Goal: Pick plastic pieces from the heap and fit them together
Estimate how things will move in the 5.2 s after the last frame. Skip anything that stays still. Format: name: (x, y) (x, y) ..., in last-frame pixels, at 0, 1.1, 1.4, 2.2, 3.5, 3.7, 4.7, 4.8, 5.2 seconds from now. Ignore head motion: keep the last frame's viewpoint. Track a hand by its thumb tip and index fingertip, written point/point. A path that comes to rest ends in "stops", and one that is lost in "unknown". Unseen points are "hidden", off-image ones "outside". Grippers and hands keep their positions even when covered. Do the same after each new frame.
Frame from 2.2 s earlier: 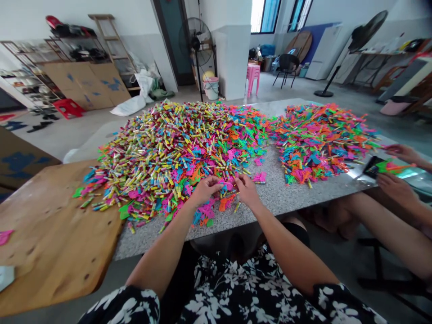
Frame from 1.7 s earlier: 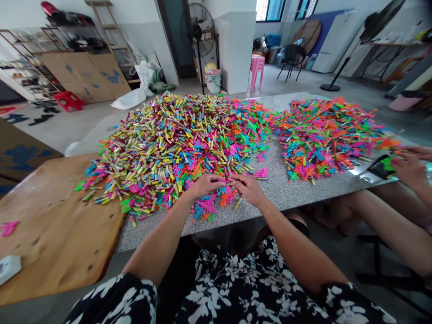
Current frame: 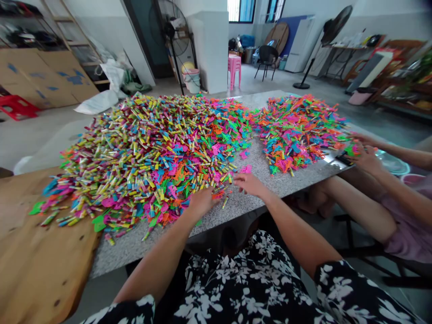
orange plastic toy piece: (217, 195) (203, 190) (200, 185) (206, 184) (212, 188) (215, 187) hidden hidden hidden
small foil-wrapped tube: hidden (216, 180) (215, 182) (220, 183) (223, 186) (226, 186) hidden hidden hidden
pink plastic toy gun piece: (246, 169) (246, 169) (246, 169) (246, 169) (246, 169) (246, 169) (246, 169) (246, 169) (237, 173)
left hand: (219, 201)/(213, 194) (211, 191)/(207, 190) (207, 188)/(205, 187) (212, 189)/(213, 190) (219, 192)/(217, 193) (219, 192)/(218, 194) (229, 206)/(230, 197) (223, 197)/(225, 194) (221, 188)/(219, 182)
right hand: (236, 180)/(233, 179) (215, 181)/(214, 182) (212, 186)/(212, 182) (217, 185)/(218, 187) (222, 190)/(224, 191) (222, 190)/(224, 190) (260, 153)/(255, 154) (247, 165)/(249, 161) (239, 175)/(241, 170)

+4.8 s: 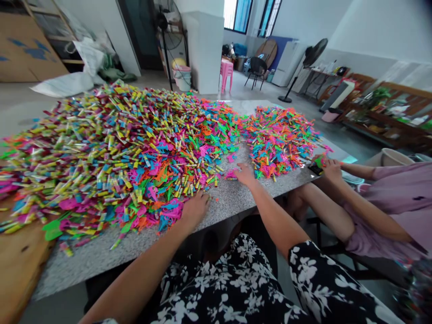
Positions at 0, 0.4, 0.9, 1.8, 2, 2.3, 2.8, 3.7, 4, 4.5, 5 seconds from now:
pink plastic toy gun piece: (232, 174) (224, 177) (224, 184) (219, 180) (213, 176) (205, 184) (199, 186) (272, 139) hidden hidden hidden
small blue foil tube: hidden hidden hidden (223, 183) (220, 181) (221, 177) (209, 187) hidden hidden hidden hidden
left hand: (208, 201)/(210, 198) (206, 192)/(205, 185) (221, 178)/(222, 174) (216, 182)/(215, 180) (212, 176)/(210, 180) (205, 183)/(203, 179) (203, 191)/(203, 191) (204, 196)/(202, 194) (204, 181)/(197, 174) (203, 180)/(198, 173) (207, 181)/(202, 174)
right hand: (234, 169)/(236, 165) (226, 179)/(227, 173) (224, 191)/(224, 185) (219, 187)/(225, 180) (218, 186)/(224, 180) (222, 179)/(222, 179) (210, 187)/(205, 186) (243, 162)/(241, 166) (209, 191)/(212, 192) (216, 184)/(217, 186) (214, 188)/(215, 185)

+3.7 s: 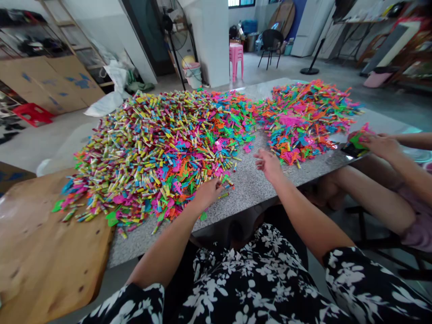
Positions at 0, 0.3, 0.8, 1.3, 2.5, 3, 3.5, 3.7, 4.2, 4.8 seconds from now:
small yellow foil tube: hidden hidden (234, 172) (232, 175) (233, 170) (232, 174) (231, 178) (232, 183) hidden hidden
left hand: (222, 186)/(221, 185) (221, 173)/(214, 167) (220, 172)/(215, 166) (225, 173)/(219, 166) (224, 166)/(222, 167) (224, 167)/(222, 168) unknown
right hand: (259, 150)/(257, 154) (227, 182)/(230, 183) (233, 175)/(235, 177) (232, 178)/(233, 176) (233, 170)/(232, 171) unknown

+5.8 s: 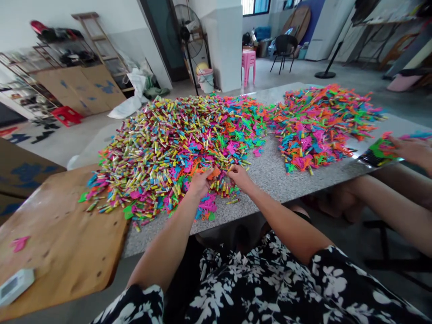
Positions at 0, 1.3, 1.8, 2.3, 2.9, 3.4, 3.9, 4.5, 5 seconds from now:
orange plastic toy gun piece: (213, 174) (220, 171) (220, 173) (225, 174) hidden hidden hidden hidden hidden
small foil-wrapped tube: (228, 170) (228, 181) (228, 183) (233, 180) hidden hidden hidden hidden hidden
pink plastic toy piece: hidden hidden hidden hidden hidden (234, 182) (222, 168) (225, 172) (227, 176)
small blue foil tube: hidden hidden hidden hidden hidden hidden (245, 179) (235, 168) (235, 173)
left hand: (214, 168)/(212, 169) (221, 165)/(220, 169) (224, 168)/(217, 172) (225, 171)/(224, 176) (230, 171)/(231, 170) (233, 189)/(231, 184) (229, 171)/(226, 168) (231, 176)/(227, 178) (232, 180)/(224, 185)
right hand: (226, 173)/(230, 173) (228, 174)/(228, 177) (228, 177)/(229, 179) (236, 173)/(235, 176) (241, 181)/(239, 182) (236, 197)/(236, 191) (241, 181)/(241, 180) (237, 168)/(239, 166) (237, 171)/(234, 172)

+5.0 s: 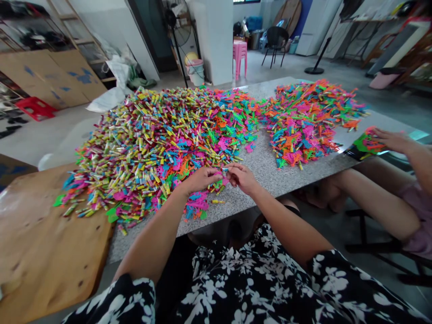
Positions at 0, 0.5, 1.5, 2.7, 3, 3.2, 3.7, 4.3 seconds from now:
small yellow foil tube: hidden hidden hidden (224, 193) (225, 190) (228, 185) (237, 170) (231, 175)
left hand: (223, 178)/(215, 183) (226, 182)/(217, 187) (214, 197)/(214, 195) (213, 178)/(212, 169) (216, 175)/(211, 169) (216, 170)/(211, 167) (212, 163)/(212, 164) (222, 170)/(217, 167)
right hand: (228, 169)/(225, 169) (230, 174)/(228, 176) (225, 190)/(220, 188) (226, 195)/(227, 194) (227, 193)/(227, 192) (229, 189)/(230, 190) (235, 174)/(234, 169) (231, 176)/(227, 174)

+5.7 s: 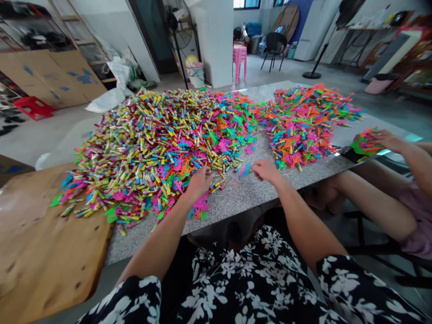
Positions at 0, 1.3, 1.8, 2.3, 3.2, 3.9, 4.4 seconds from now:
pink plastic toy gun piece: hidden (224, 142) (214, 175) (210, 173) (218, 173) hidden hidden
small foil-wrapped tube: hidden (224, 181) (224, 173) (223, 173) (229, 173) hidden hidden
pink plastic toy piece: hidden hidden hidden hidden hidden (201, 197) (188, 180)
left hand: (214, 177)/(213, 172) (232, 146)/(228, 146) (217, 180)/(214, 176) (215, 178)/(213, 179) (227, 177)/(221, 184) (200, 208)/(202, 194) (196, 178)/(190, 178)
right hand: (252, 166)/(252, 167) (224, 184)/(224, 185) (225, 173)/(224, 172) (222, 176)/(222, 176) (228, 169)/(228, 172) (218, 194)/(214, 192) (215, 187)/(216, 187)

